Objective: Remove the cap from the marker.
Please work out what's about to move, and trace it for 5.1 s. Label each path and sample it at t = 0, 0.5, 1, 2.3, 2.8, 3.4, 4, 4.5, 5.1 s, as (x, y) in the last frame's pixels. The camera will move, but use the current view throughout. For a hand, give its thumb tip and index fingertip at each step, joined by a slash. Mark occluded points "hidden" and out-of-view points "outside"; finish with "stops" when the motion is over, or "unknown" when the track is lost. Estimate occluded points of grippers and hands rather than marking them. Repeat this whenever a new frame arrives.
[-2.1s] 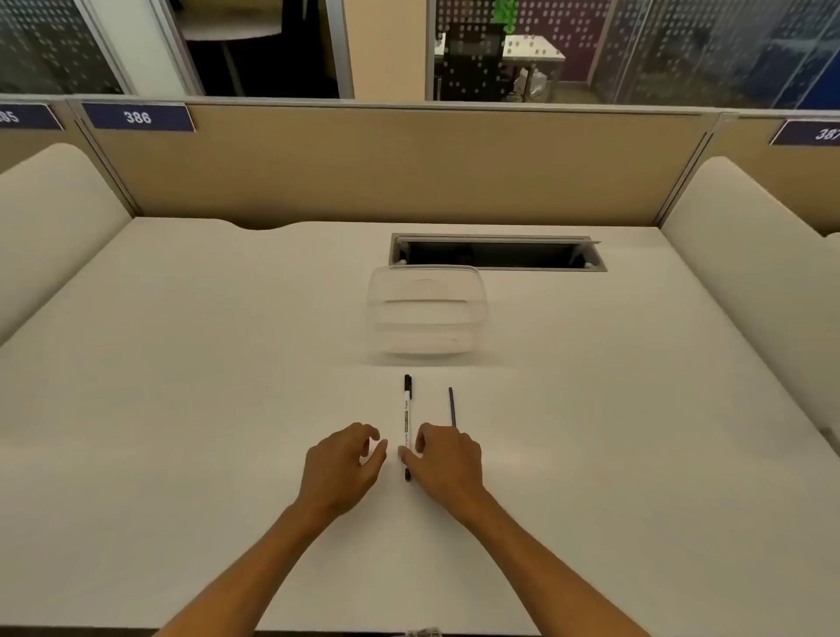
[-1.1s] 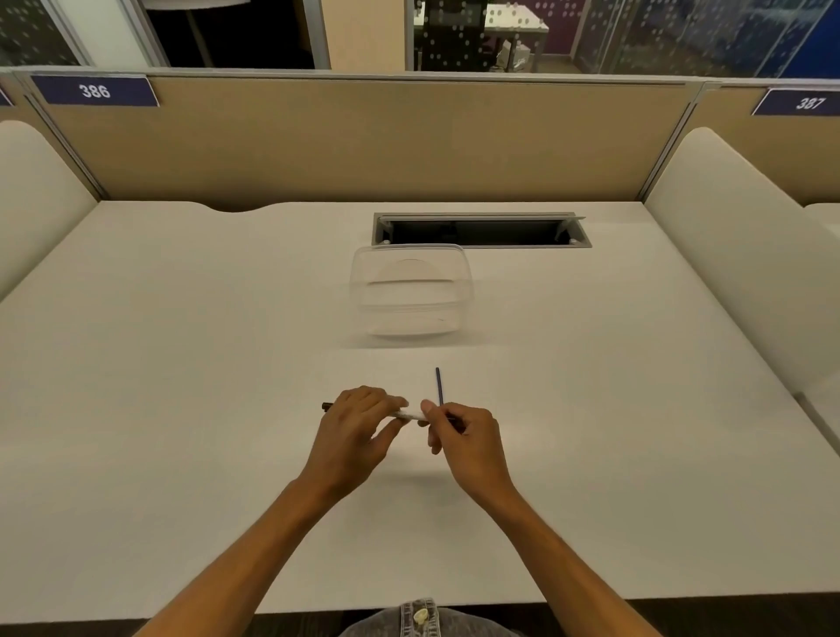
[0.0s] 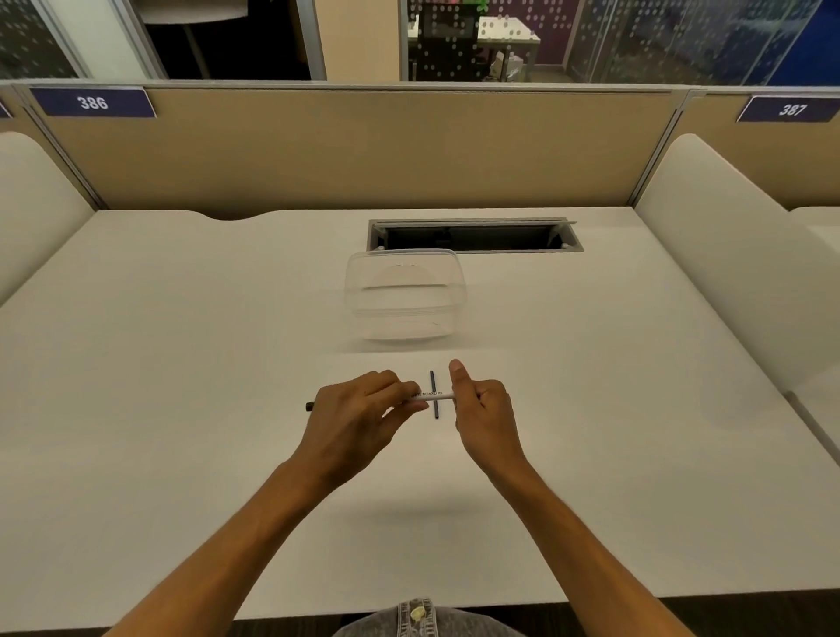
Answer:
white marker with black tip cap: (394, 399) (392, 394) (385, 373) (388, 371) (374, 349) (379, 360) (375, 354) (370, 340) (373, 361)
left hand: (423, 404)/(418, 396) (417, 386)/(420, 405) (419, 378)/(413, 368) (425, 360)/(438, 368) (413, 359)/(402, 345) (423, 352)/(427, 362) (420, 352)/(419, 352) (404, 358)/(399, 344) (412, 354)/(416, 377)
right hand: (454, 362)/(461, 416) (458, 340)/(462, 400) (450, 328)/(454, 385) (452, 316)/(460, 375) (440, 314)/(452, 369) (452, 309)/(463, 364) (443, 307)/(454, 368) (440, 306)/(436, 362) (442, 312)/(452, 362)

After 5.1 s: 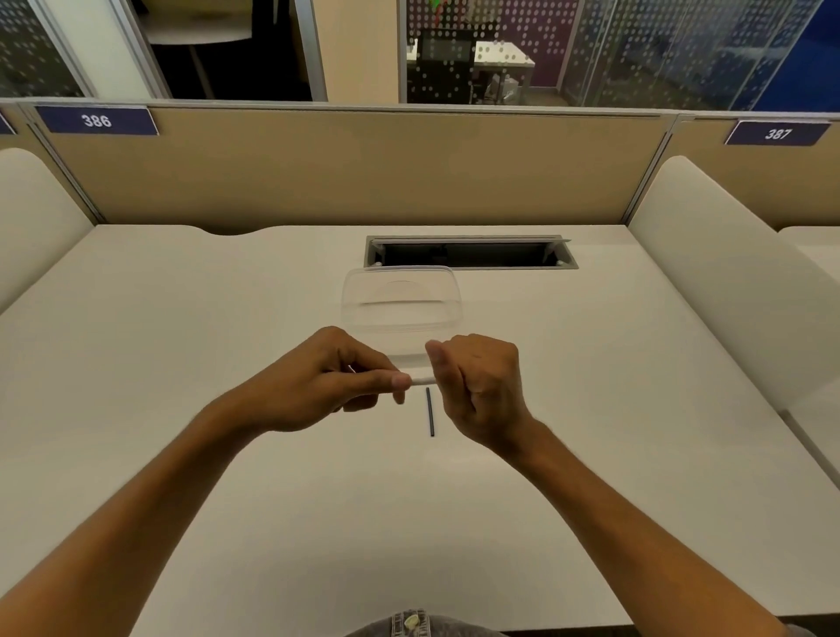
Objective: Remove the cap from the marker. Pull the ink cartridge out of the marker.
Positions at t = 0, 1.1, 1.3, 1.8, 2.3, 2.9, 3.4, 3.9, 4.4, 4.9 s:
white marker with black tip cap: (367, 380) (364, 372) (358, 355) (363, 365) (355, 353) (352, 367) (346, 371) (324, 358) (325, 356) (322, 341)
left hand: (406, 373)/(410, 396) (405, 367)/(410, 384) (409, 361)/(405, 360) (407, 359)/(405, 383) (406, 362)/(404, 354) (425, 372)/(437, 346) (425, 367)/(454, 370) (405, 358)/(423, 353) (402, 351)/(390, 366) (387, 362)/(386, 350)
right hand: (436, 331)/(446, 381) (443, 321)/(449, 375) (441, 307)/(447, 374) (442, 309)/(444, 380) (430, 319)/(437, 379) (430, 314)/(430, 376) (437, 324)/(437, 384) (419, 329)/(417, 373) (420, 341)/(418, 360) (414, 332)/(411, 375)

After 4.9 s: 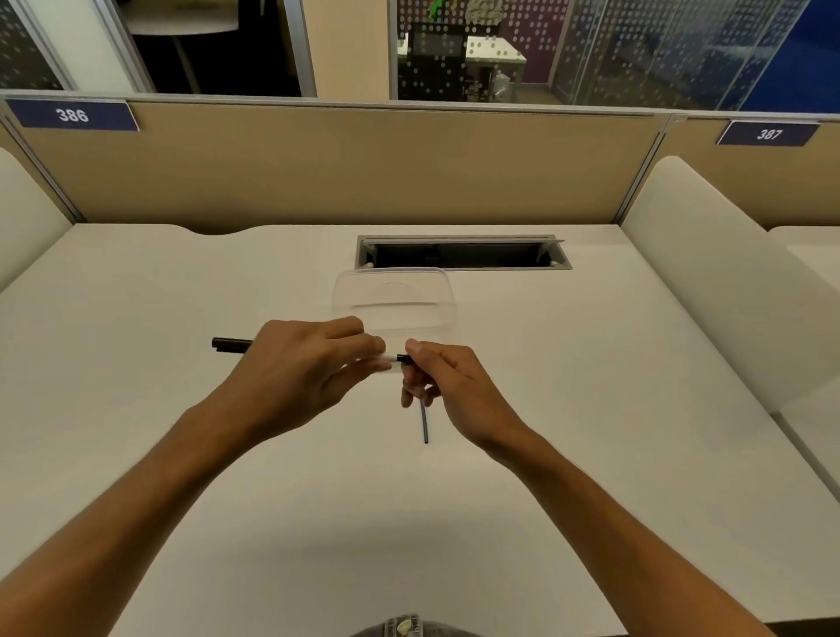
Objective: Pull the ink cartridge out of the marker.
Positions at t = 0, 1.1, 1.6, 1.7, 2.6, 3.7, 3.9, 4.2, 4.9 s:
white marker with black tip cap: (312, 352) (314, 361) (313, 367) (312, 366) (316, 369) (334, 363) stops
short black end cap: (406, 359) (400, 351) (397, 351) (396, 351) (399, 357) (423, 355) stops
left hand: (381, 373)/(380, 360) (383, 367)/(393, 344) (381, 356)/(380, 372) (378, 357)/(378, 373) (375, 369)/(379, 361) (386, 367)/(397, 353) stops
right hand: (409, 341)/(406, 386) (412, 340)/(407, 379) (409, 357)/(405, 356) (408, 361)/(405, 349) (411, 364)/(406, 360) (425, 359)/(426, 348) (446, 333)/(432, 363) (437, 338)/(425, 373) (436, 346)/(426, 368)

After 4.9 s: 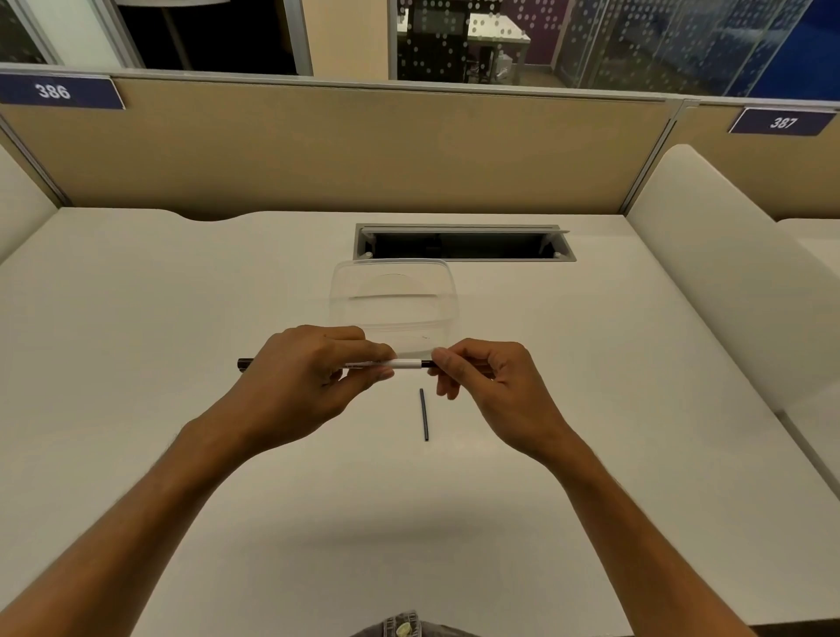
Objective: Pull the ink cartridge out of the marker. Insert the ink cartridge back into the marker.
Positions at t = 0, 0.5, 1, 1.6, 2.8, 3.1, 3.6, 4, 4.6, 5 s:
white marker with black tip cap: (332, 364) (323, 363) (320, 367) (314, 378) (299, 400) (304, 403) (310, 395) (345, 384) (355, 398) (362, 403)
short black end cap: (430, 364) (431, 357) (426, 367) (411, 395) (372, 413) stops
left hand: (388, 373)/(399, 357) (381, 370)/(392, 354) (377, 376)/(386, 361) (368, 377)/(373, 367) (350, 393)/(355, 381) (354, 398)/(361, 389) (343, 394)/(351, 384) (321, 388)/(331, 382) (331, 388)/(339, 403) (313, 365)/(321, 382)
right hand: (439, 349)/(428, 371) (437, 366)/(435, 353) (439, 365)/(434, 365) (418, 406)/(422, 405) (386, 402)/(393, 403) (384, 375)/(375, 384) (389, 387)/(388, 380) (420, 376)/(419, 372) (386, 408)/(380, 391) (377, 412)/(376, 416)

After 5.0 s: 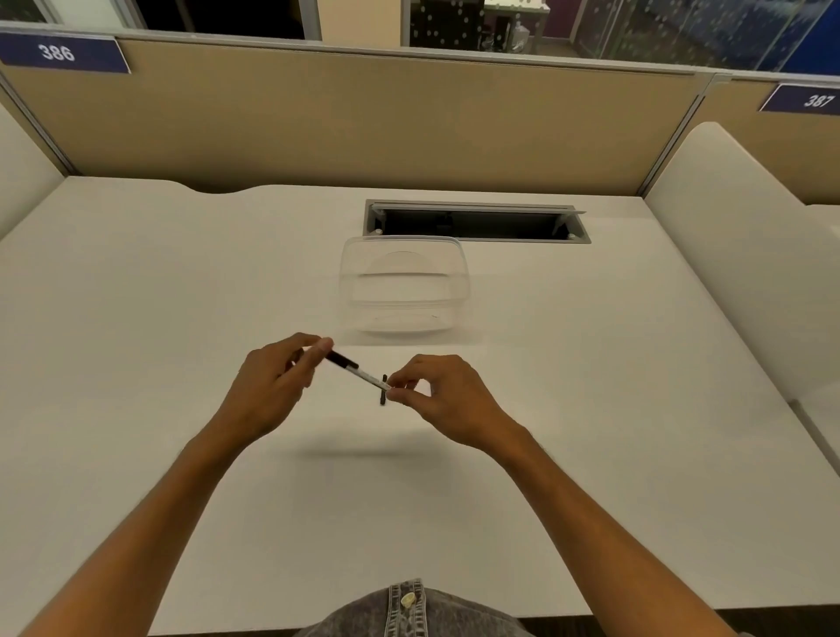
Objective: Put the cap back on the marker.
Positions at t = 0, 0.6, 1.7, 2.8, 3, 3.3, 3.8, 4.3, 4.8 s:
white marker with black tip cap: (373, 380) (393, 382) (347, 362) (378, 363) (374, 391) (361, 411) (323, 398) (310, 386) (303, 363)
thin blue ink cartridge: hidden (387, 436) (347, 430) (360, 420) (360, 420) (360, 420) (360, 420) (354, 415) (373, 274)
left hand: (324, 339)/(332, 357) (307, 423)/(288, 387) (306, 420)/(288, 384) (312, 416)/(289, 385) (319, 410)/(305, 371) (349, 417)/(354, 391) (309, 402)/(315, 396) (296, 392)/(305, 384) (291, 369)/(300, 362)
right hand: (388, 388)/(386, 392) (393, 383)/(387, 385) (345, 371)/(347, 368) (378, 374)/(383, 374) (384, 396)/(388, 393) (365, 412)/(368, 405) (384, 415)/(382, 422) (361, 419)/(365, 425) (401, 291)/(403, 292)

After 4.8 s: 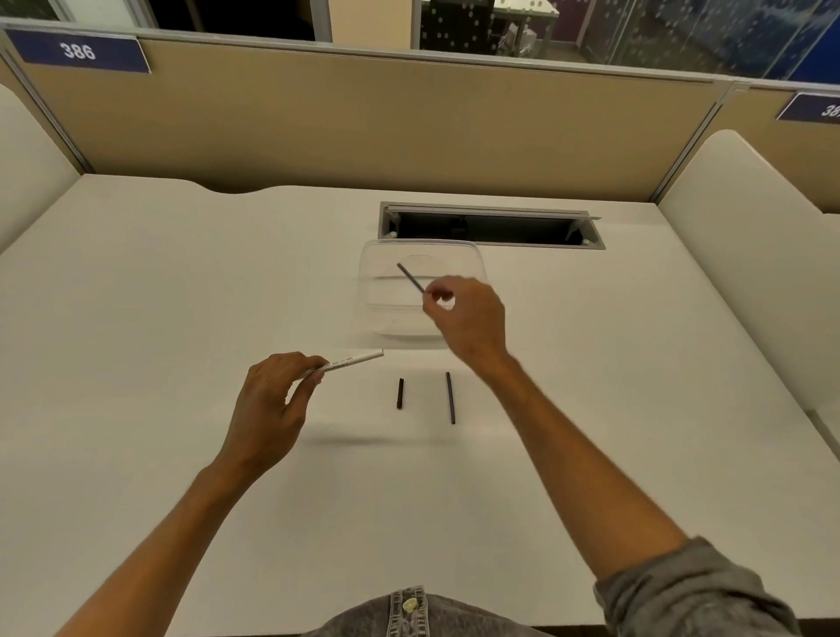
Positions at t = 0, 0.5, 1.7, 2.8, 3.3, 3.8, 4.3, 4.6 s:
white marker with black tip cap: (328, 366) (335, 366) (346, 392) (352, 390) (357, 394) (363, 392) (363, 394) (357, 387)
thin blue ink cartridge: (416, 282) (396, 330) stops
thin dark blue ink cartridge: (450, 398) (450, 398) (442, 376) (437, 375) (439, 374) (427, 370) hidden hidden
left hand: (317, 373)/(325, 366) (324, 372)/(333, 364) (353, 393)/(348, 400) (357, 391)/(355, 398) (362, 396)/(362, 398) (368, 395)/(365, 404) (368, 394)/(365, 406) (361, 388)/(363, 405)
right hand: (425, 296)/(426, 297) (448, 274)/(450, 268) (450, 387)/(450, 392) (459, 375)/(455, 376) (461, 369)/(454, 361) (441, 367)/(446, 364) (426, 370)/(427, 365) (431, 365)/(417, 365)

